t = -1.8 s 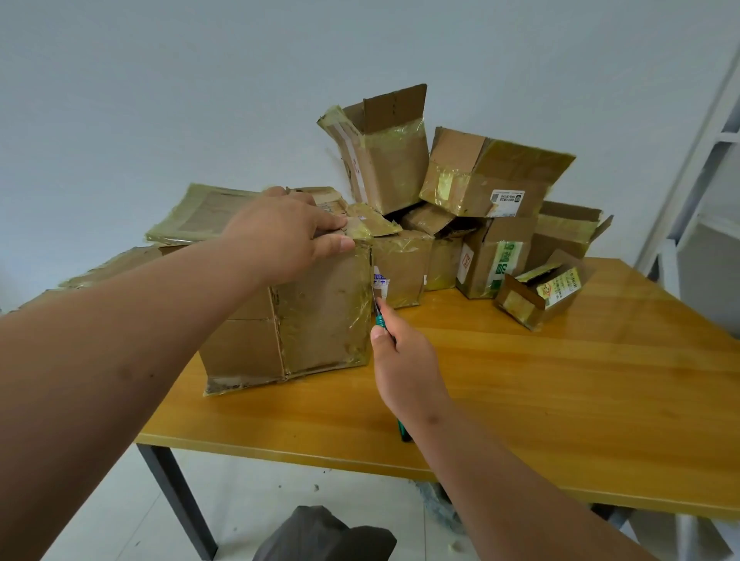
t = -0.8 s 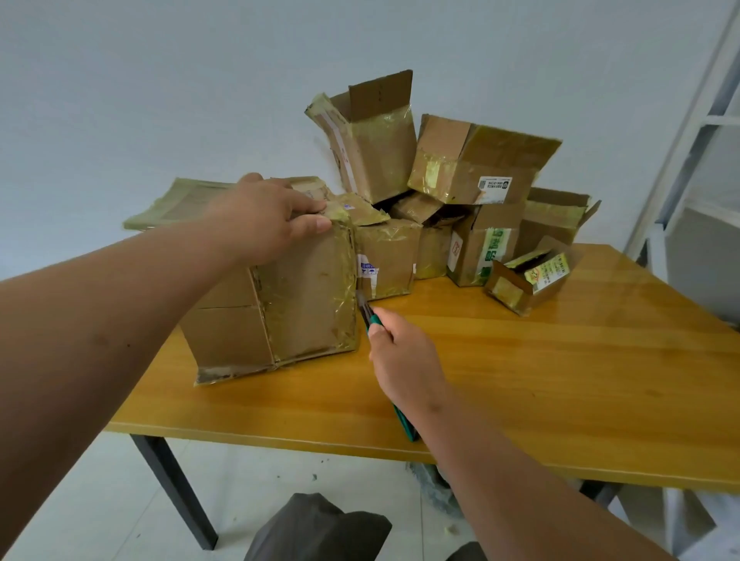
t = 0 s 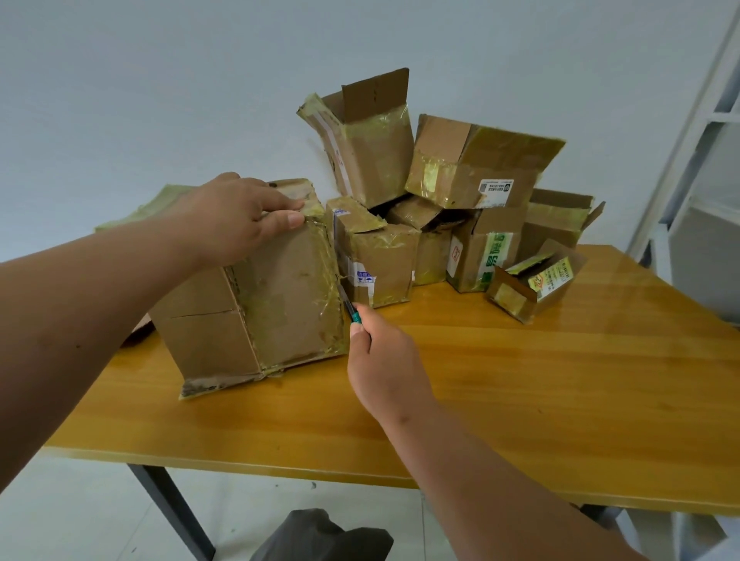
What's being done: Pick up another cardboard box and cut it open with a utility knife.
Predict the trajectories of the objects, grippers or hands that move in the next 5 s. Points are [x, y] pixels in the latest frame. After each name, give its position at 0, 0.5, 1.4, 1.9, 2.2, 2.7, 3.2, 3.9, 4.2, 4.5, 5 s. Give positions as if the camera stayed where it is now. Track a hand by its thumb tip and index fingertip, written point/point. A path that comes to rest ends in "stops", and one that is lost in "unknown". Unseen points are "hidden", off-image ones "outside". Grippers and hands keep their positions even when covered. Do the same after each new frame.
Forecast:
large cardboard box with yellowish tape and black print: [249, 289] [254, 289] [251, 292] [236, 285] [233, 252] [259, 272] [239, 267] [205, 282] [170, 283] [181, 309] [232, 290]
green and black utility knife: [368, 345] [373, 355] [376, 375] [368, 358] [370, 325] [375, 354] [418, 371] [442, 376] [452, 379] stops
left hand: [301, 208]/[304, 199] [313, 218]/[313, 205] [310, 219]/[309, 203] [298, 203]/[298, 196] [281, 137]/[269, 153] [318, 189]/[303, 197] [294, 161]/[275, 174] [267, 172]/[268, 173] [209, 144]/[224, 154] [250, 236]/[209, 194] [121, 269]/[160, 245]
right hand: [359, 318]/[357, 291] [362, 333]/[360, 315] [367, 373]/[365, 379] [358, 340]/[354, 343] [357, 302]/[356, 282] [360, 342]/[359, 350] [400, 325]/[399, 326] [369, 326]/[378, 299] [241, 357]/[294, 275] [223, 375]/[245, 316] [302, 349]/[343, 279]

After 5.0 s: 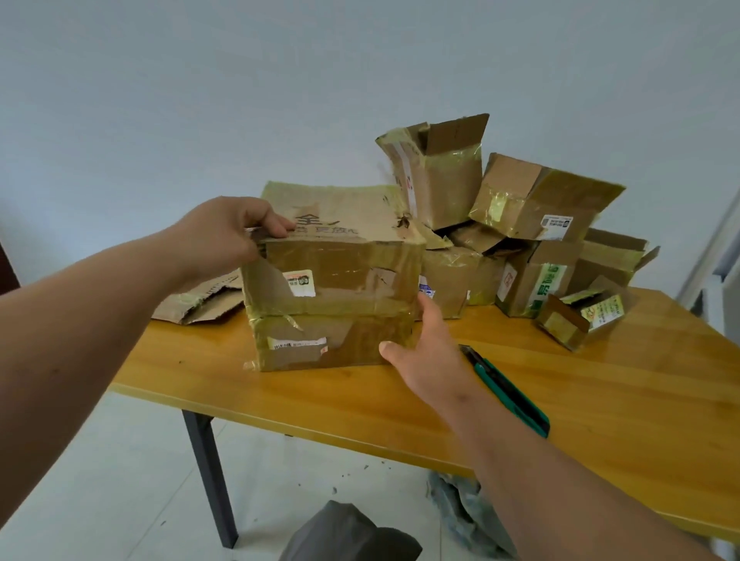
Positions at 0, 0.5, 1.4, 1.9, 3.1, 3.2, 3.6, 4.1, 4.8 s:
large cardboard box with yellowish tape and black print: [333, 283] [332, 282] [324, 270] [328, 259] [331, 279] [330, 288] [334, 286] [326, 294] [333, 300]
left hand: [257, 255]/[289, 240] [306, 312]/[278, 217] [302, 273]/[281, 197] [298, 152]/[275, 177] [329, 245]/[293, 209] [330, 247]/[293, 212] [328, 243]/[298, 215] [316, 261]/[305, 224] [314, 282]/[324, 214]
right hand: [380, 342]/[419, 286] [382, 326]/[411, 275] [362, 294]/[398, 268] [385, 288]/[410, 282] [392, 354]/[400, 302] [385, 378]/[400, 307] [379, 373]/[409, 301] [331, 314]/[417, 253] [323, 277]/[433, 253]

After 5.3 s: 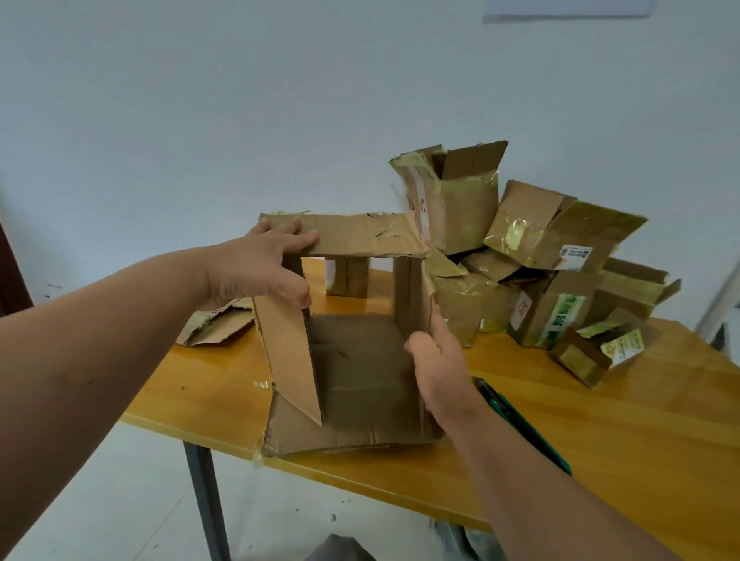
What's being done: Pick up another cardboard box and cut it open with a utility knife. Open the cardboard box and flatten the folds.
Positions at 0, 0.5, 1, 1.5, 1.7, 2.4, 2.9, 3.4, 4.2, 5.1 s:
large cardboard box with yellowish tape and black print: [347, 330] [362, 325] [294, 364] [288, 400] [283, 396] [290, 409] [280, 388] [254, 368] [252, 296] [197, 262]
left hand: [318, 303]/[326, 233] [300, 302]/[303, 217] [184, 405]/[238, 322] [187, 294]/[156, 304] [182, 318]/[173, 334] [206, 452]/[167, 402] [174, 408]/[163, 360] [131, 371]/[110, 290] [177, 301]/[125, 287] [126, 269]/[132, 242]
right hand: [403, 332]/[422, 290] [434, 269]/[433, 286] [361, 375]/[346, 320] [350, 426]/[353, 398] [349, 428]/[355, 394] [403, 422]/[414, 387] [422, 417]/[443, 402] [372, 368]/[381, 359] [271, 338]/[288, 333] [246, 314]/[247, 311]

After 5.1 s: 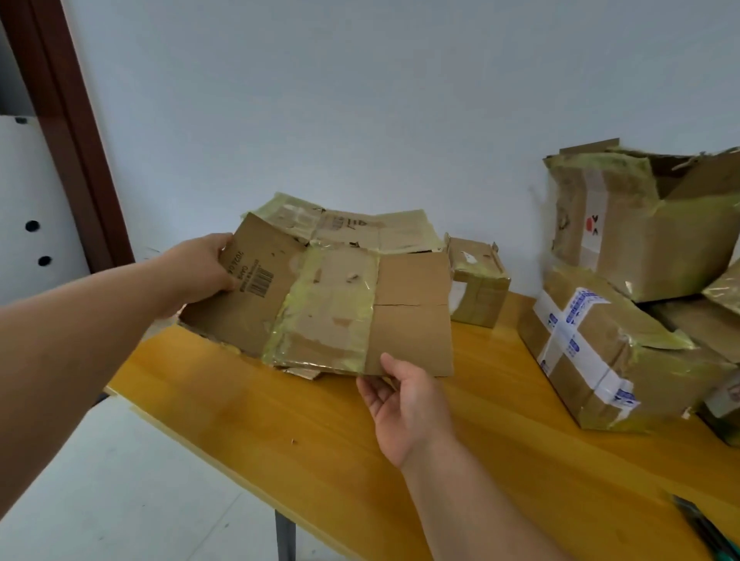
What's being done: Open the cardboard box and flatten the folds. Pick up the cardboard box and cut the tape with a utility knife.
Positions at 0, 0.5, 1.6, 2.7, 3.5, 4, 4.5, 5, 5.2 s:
large cardboard box with yellowish tape and black print: [324, 289] [325, 314] [325, 314] [328, 311] [311, 294] stops
cardboard box with crossed white and blue tape: [613, 353] [613, 353] [613, 353] [613, 353] [613, 353] [619, 359] [663, 369] [593, 395] [595, 435]
left hand: [238, 281]/[245, 245] [262, 278]/[223, 288] [338, 344]/[315, 305] [361, 339]/[346, 298] [614, 373]/[573, 309] [690, 361]/[630, 305] outside [639, 376]/[561, 305] [626, 391]/[539, 309]
right hand: [373, 359]/[373, 353] [393, 362]/[385, 359] [334, 370]/[356, 332] [373, 386]/[381, 359] [676, 406]/outside [632, 393]/[722, 370] [727, 380]/outside outside outside

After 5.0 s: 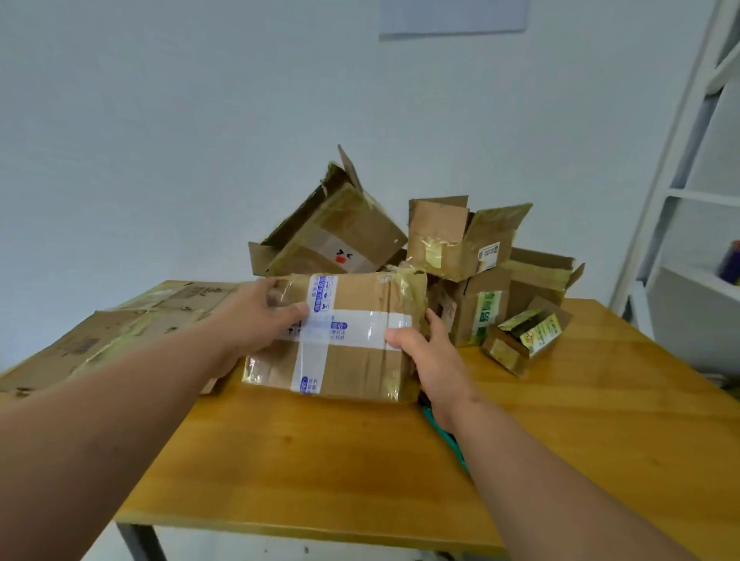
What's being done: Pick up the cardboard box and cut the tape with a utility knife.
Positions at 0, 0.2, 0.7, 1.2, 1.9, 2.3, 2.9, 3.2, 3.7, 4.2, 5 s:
cardboard box with crossed white and blue tape: [333, 335] [334, 361] [344, 376] [339, 367] [330, 366] [342, 322] [334, 335] [331, 357] [320, 421] [316, 407] [307, 391]
left hand: [313, 306]/[281, 277] [297, 316]/[259, 283] [300, 344]/[291, 335] [273, 328]/[264, 321] [276, 340]/[266, 311] [291, 298]/[270, 276] [277, 309]/[256, 274] [265, 322]/[266, 315] [249, 369]/[237, 371] [273, 388]/[264, 345] [358, 380]/[348, 338]
right hand: [380, 333]/[407, 306] [388, 379]/[407, 324] [402, 391]/[427, 329] [404, 360]/[428, 336] [386, 380]/[403, 344] [386, 341]/[418, 300] [375, 364]/[412, 322] [387, 374]/[413, 346] [389, 374]/[403, 371] [414, 376]/[399, 395] [462, 457]/[461, 434]

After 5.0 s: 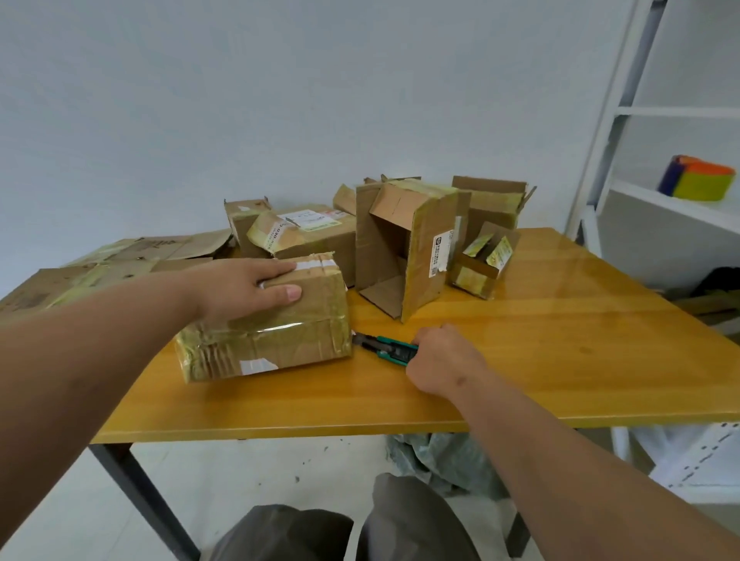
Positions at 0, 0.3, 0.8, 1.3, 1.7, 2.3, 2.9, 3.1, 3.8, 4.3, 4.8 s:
green and black utility knife: [405, 353] [395, 338] [383, 294] [381, 289] [377, 292] [380, 319] [386, 335] [387, 338] [397, 341] stops
cardboard box with crossed white and blue tape: [266, 318] [259, 305] [265, 296] [264, 298] [264, 298] [263, 297] [262, 295] [262, 293] [290, 304] [295, 313] [302, 304]
left hand: [301, 286]/[299, 261] [298, 257]/[294, 252] [304, 241]/[293, 252] [306, 244]/[293, 256] [314, 240]/[292, 261] [314, 241]/[289, 266] [307, 241]/[286, 265] [309, 240]/[286, 270] [336, 249]/[307, 264] [307, 284]/[310, 267] [313, 263]/[311, 256]
right hand: [413, 360]/[414, 343] [403, 335]/[410, 344] [386, 305]/[378, 298] [370, 295]/[366, 285] [368, 303]/[363, 291] [369, 327]/[374, 304] [373, 342]/[375, 333] [374, 347]/[376, 336] [387, 324]/[382, 320] [389, 324]/[399, 298] [391, 321]/[400, 299]

